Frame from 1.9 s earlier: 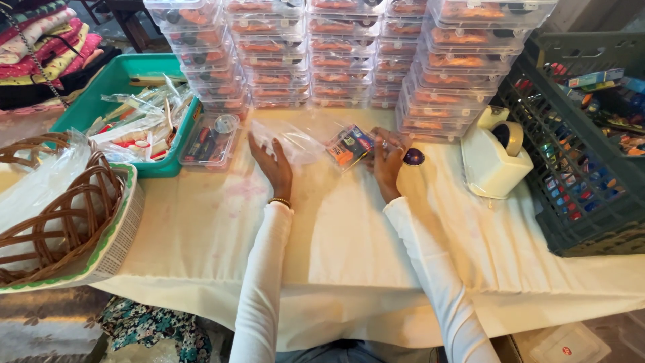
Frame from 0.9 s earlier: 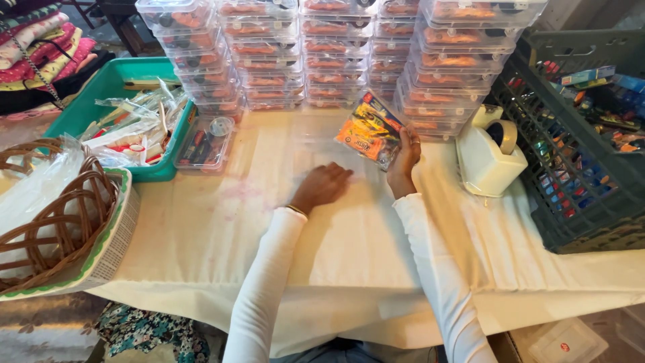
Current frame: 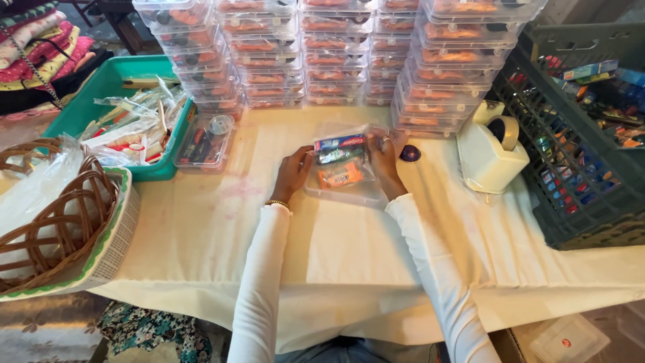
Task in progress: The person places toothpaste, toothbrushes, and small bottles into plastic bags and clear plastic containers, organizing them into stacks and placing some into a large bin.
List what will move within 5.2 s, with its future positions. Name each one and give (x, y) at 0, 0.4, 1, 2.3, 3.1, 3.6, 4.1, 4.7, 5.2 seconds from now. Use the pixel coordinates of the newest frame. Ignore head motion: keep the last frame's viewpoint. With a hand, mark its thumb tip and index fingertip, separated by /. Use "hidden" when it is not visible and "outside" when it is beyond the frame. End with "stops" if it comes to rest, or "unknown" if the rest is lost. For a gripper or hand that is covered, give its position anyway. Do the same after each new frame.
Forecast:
clear plastic hinged box: (345, 171) (346, 169) (347, 169) (333, 164) (333, 166) (327, 163) (332, 164) (333, 165) (334, 168)
bunch of toothpaste, small bottle and orange soap: (341, 161) (340, 165) (340, 172) (319, 183) (316, 188) (323, 184) (329, 181) (345, 180) (336, 179)
left hand: (311, 154)/(313, 147) (309, 149)/(311, 145) (312, 152)/(313, 142) (299, 148)/(303, 145) (298, 148)/(302, 145) (295, 148)/(297, 146) (295, 149)/(291, 141) (347, 184)/(350, 168) (351, 190)/(356, 165)
right hand: (370, 135)/(369, 132) (387, 126)/(368, 134) (363, 150)/(369, 147) (324, 183)/(320, 174) (317, 190)/(310, 176) (336, 177)/(338, 171) (367, 148)/(365, 140) (374, 156)/(368, 137) (369, 154)/(363, 139)

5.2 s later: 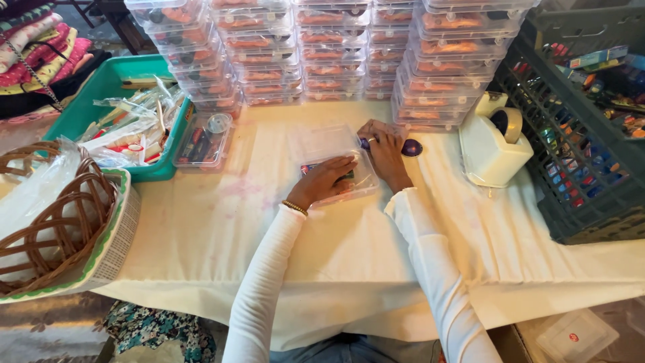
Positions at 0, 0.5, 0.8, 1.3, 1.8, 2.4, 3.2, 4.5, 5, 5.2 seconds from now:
clear plastic hinged box: (334, 164) (332, 162) (325, 162) (325, 163) (325, 163) (333, 174) (332, 171) (198, 141) (194, 139) (202, 141)
bunch of toothpaste, small bottle and orange soap: (335, 175) (342, 176) (329, 177) (324, 179) (324, 179) (324, 179) (321, 175) (197, 146) stops
small round jar with purple lid: (366, 142) (381, 138) (352, 170) (357, 176) (353, 175) (353, 175) (354, 171) (211, 126) (208, 123) (207, 121)
left hand: (350, 186)/(356, 161) (352, 189)/(354, 166) (350, 184)/(350, 158) (331, 158)/(327, 146) (286, 140)/(272, 131) (308, 156)/(307, 148) (300, 149)/(289, 152) (193, 151)/(167, 165) (217, 159)/(212, 139) (217, 156)/(217, 139)
right hand: (369, 149)/(362, 134) (393, 129)/(394, 124) (348, 156)/(354, 148) (350, 167)/(363, 143) (358, 146)/(369, 138) (370, 141)/(364, 142) (354, 157)/(366, 150) (366, 154)/(367, 156) stops

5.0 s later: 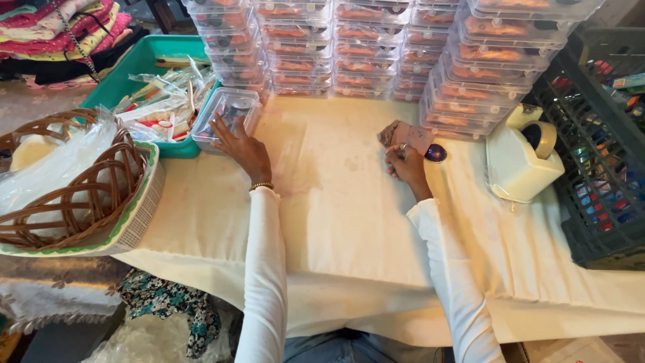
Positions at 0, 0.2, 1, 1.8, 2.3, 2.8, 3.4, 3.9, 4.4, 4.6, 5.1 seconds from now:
left hand: (245, 139)/(242, 119) (244, 136)/(247, 119) (299, 131)/(305, 118) (386, 199)/(397, 191) (391, 187)/(395, 176) (389, 186)/(392, 176) (390, 185)/(394, 176) (391, 185)/(394, 176) (391, 184)/(394, 176) (392, 186)/(395, 176) (398, 186)/(401, 172)
right hand: (388, 151)/(388, 152) (387, 151)/(388, 152) (458, 81)/(468, 80) outside outside/(636, 151) (637, 165)/(630, 161) (623, 184)/(619, 172) outside (616, 177)/(610, 161) (622, 176)/(629, 157) outside

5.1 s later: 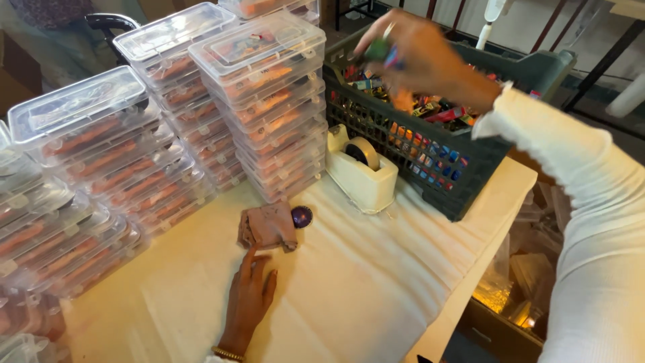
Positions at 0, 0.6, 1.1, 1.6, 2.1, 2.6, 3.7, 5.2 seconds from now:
red and blue Colgate toothpaste box: (391, 61) (304, 249) (327, 245) stops
orange soap packet: (402, 98) (316, 269) stops
small dark green bottle: (377, 50) (293, 304) stops
left hand: (275, 274)/(267, 259) (278, 275)/(246, 243) (296, 310)/(281, 255) (298, 314)/(291, 265) (303, 310)/(294, 266) (303, 309)/(295, 265) (301, 310)/(295, 263) (334, 341)/(330, 307)
right hand: (369, 78)/(363, 56) (304, 271)/(287, 252) (375, 82)/(374, 66) (438, 131)/(430, 121) (449, 98)/(465, 75) (455, 124)/(465, 115) (417, 104)/(403, 92) (386, 49)/(398, 34)

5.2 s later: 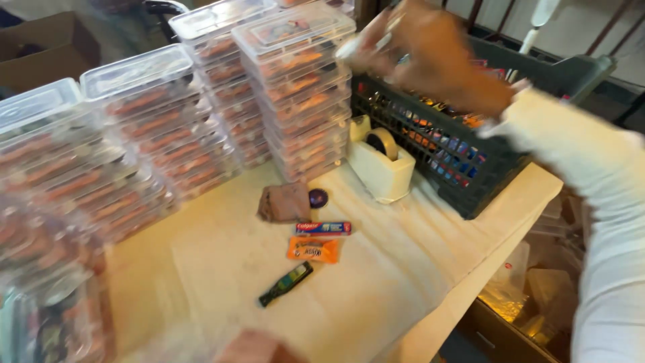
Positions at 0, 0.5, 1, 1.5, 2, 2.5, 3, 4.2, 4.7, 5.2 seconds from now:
pinkish-brown cloth: (285, 203) (247, 192) (252, 193) (238, 264) (264, 213) (242, 237) (246, 235) (238, 257) (240, 259) (234, 262)
small dark green bottle: (286, 284) (286, 284) (286, 284) (280, 283) (220, 255) (215, 238) (205, 252) (203, 259) stops
small round silvery jar: (350, 50) (257, 253) stops
right hand: (369, 66)/(379, 53) (241, 214)/(240, 210) (258, 201)/(257, 195) (246, 257)/(240, 246) (275, 203)/(281, 195) (231, 258)/(224, 245) (251, 209)/(248, 203) (258, 245)/(229, 241) (246, 251)/(226, 241) (250, 262)/(230, 262)

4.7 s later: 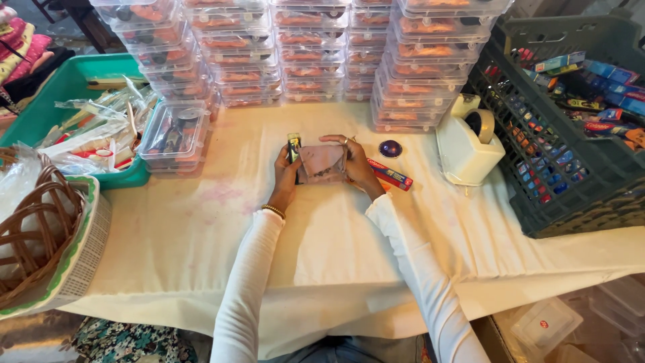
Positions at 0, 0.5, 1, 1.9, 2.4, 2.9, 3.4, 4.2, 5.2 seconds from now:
pinkish-brown cloth: (322, 163) (317, 165) (315, 166) (325, 147) (313, 139) (328, 143) (333, 147) (329, 153) (312, 173)
small dark green bottle: (294, 153) (295, 154) (293, 152) (281, 158) (306, 166) (316, 172) (325, 166) (317, 168) (313, 164)
left hand: (303, 157)/(298, 142) (298, 153)/(301, 144) (285, 143)/(300, 141) (292, 152)/(285, 143) (321, 165)/(313, 149) (321, 172)/(321, 155) (323, 174)/(325, 160) (312, 178)/(300, 171) (309, 178)/(298, 167)
right hand: (330, 160)/(321, 142) (328, 171)/(315, 160) (326, 172)/(317, 163) (330, 150)/(335, 145) (319, 156)/(312, 145) (325, 156)/(338, 132) (332, 144)/(329, 142) (325, 152)/(326, 151) (315, 176)/(306, 161)

